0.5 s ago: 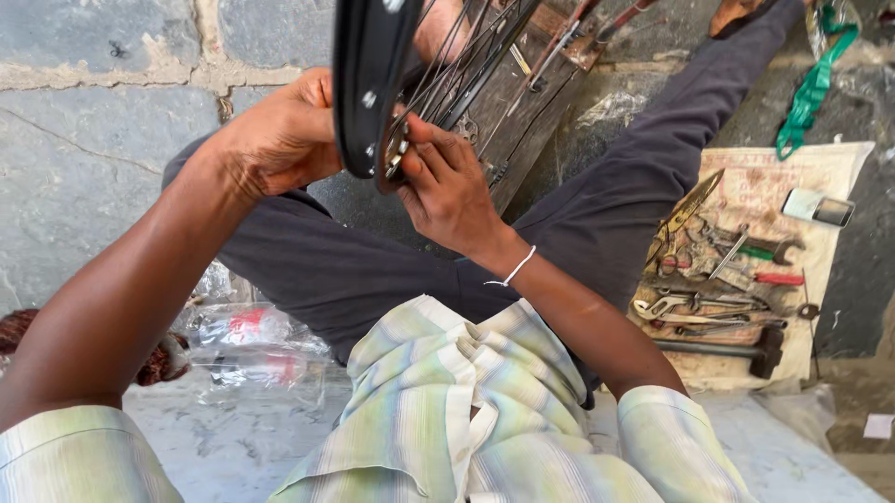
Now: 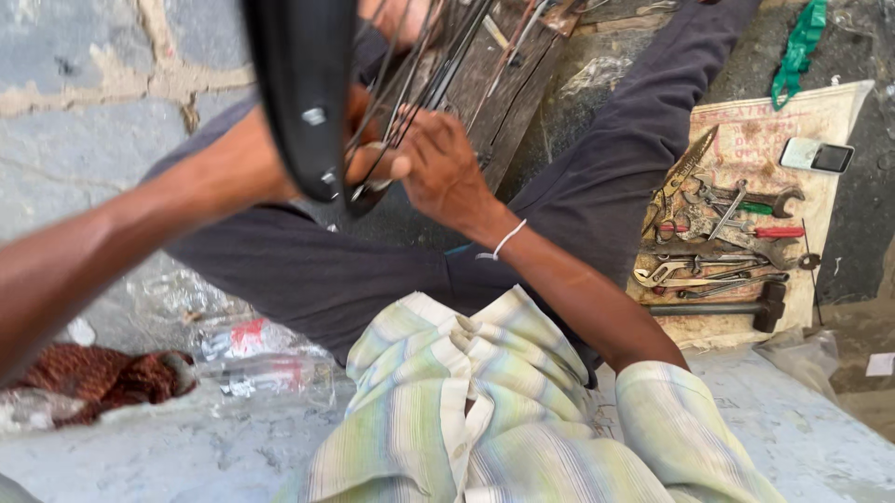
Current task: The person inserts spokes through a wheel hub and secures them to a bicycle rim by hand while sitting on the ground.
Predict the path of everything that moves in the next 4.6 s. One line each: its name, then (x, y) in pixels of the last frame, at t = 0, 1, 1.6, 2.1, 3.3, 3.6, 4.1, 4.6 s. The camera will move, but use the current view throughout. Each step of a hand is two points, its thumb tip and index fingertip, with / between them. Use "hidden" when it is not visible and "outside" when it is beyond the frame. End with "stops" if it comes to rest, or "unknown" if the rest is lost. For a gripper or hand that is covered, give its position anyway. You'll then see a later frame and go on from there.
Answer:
black spoked bicycle wheel: (361, 84) (366, 59) (377, 60) (363, 47) (389, 52) (369, 30) (352, 8) (359, 6)
round metal spoke wrench: (373, 157) (356, 174) (369, 170) (356, 160) (378, 172) (360, 126) outside (324, 26)
left hand: (398, 177)/(350, 157) (338, 148)/(369, 147) (348, 153)/(349, 152) (323, 90)/(393, 97) (296, 156)/(327, 181) (282, 184)/(303, 145) (245, 103)/(221, 79) (254, 124)/(249, 50)
right hand: (398, 159)/(398, 138) (371, 198)/(373, 170) (377, 174)/(383, 151) (357, 202)/(364, 165) (363, 226)/(373, 179) (356, 151)/(385, 118) (348, 13)/outside (346, 110)/outside

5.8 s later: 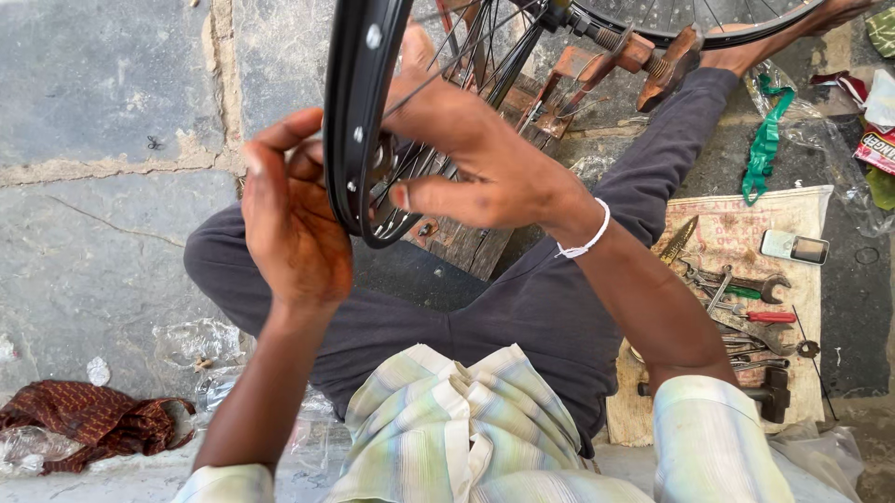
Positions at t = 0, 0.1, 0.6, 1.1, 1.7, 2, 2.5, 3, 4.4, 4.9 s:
black spoked bicycle wheel: (406, 98) (402, 108) (389, 145) (374, 152) (385, 146) (401, 150) (413, 138) (412, 131) (432, 98) (421, 119)
round metal spoke wrench: (380, 159) (380, 178) (386, 205) (388, 209) (389, 215) (393, 219) (398, 226) hidden hidden (728, 52)
left hand: (263, 160)/(315, 114) (281, 147)/(341, 130) (366, 187)/(397, 190) (414, 225)/(371, 217) (382, 207)/(401, 209) (414, 230)/(377, 207) (373, 180)/(421, 185) (394, 224)/(385, 208) (415, 221)/(393, 204) (412, 225)/(391, 210)
right hand: (401, 198)/(354, 130) (403, 213)/(352, 163) (402, 246)/(412, 214) (412, 226)/(416, 207) (391, 258)/(403, 236) (410, 230)/(415, 205) (379, 272)/(394, 240) (403, 252)/(419, 218) outside (677, 90)/(695, 63)

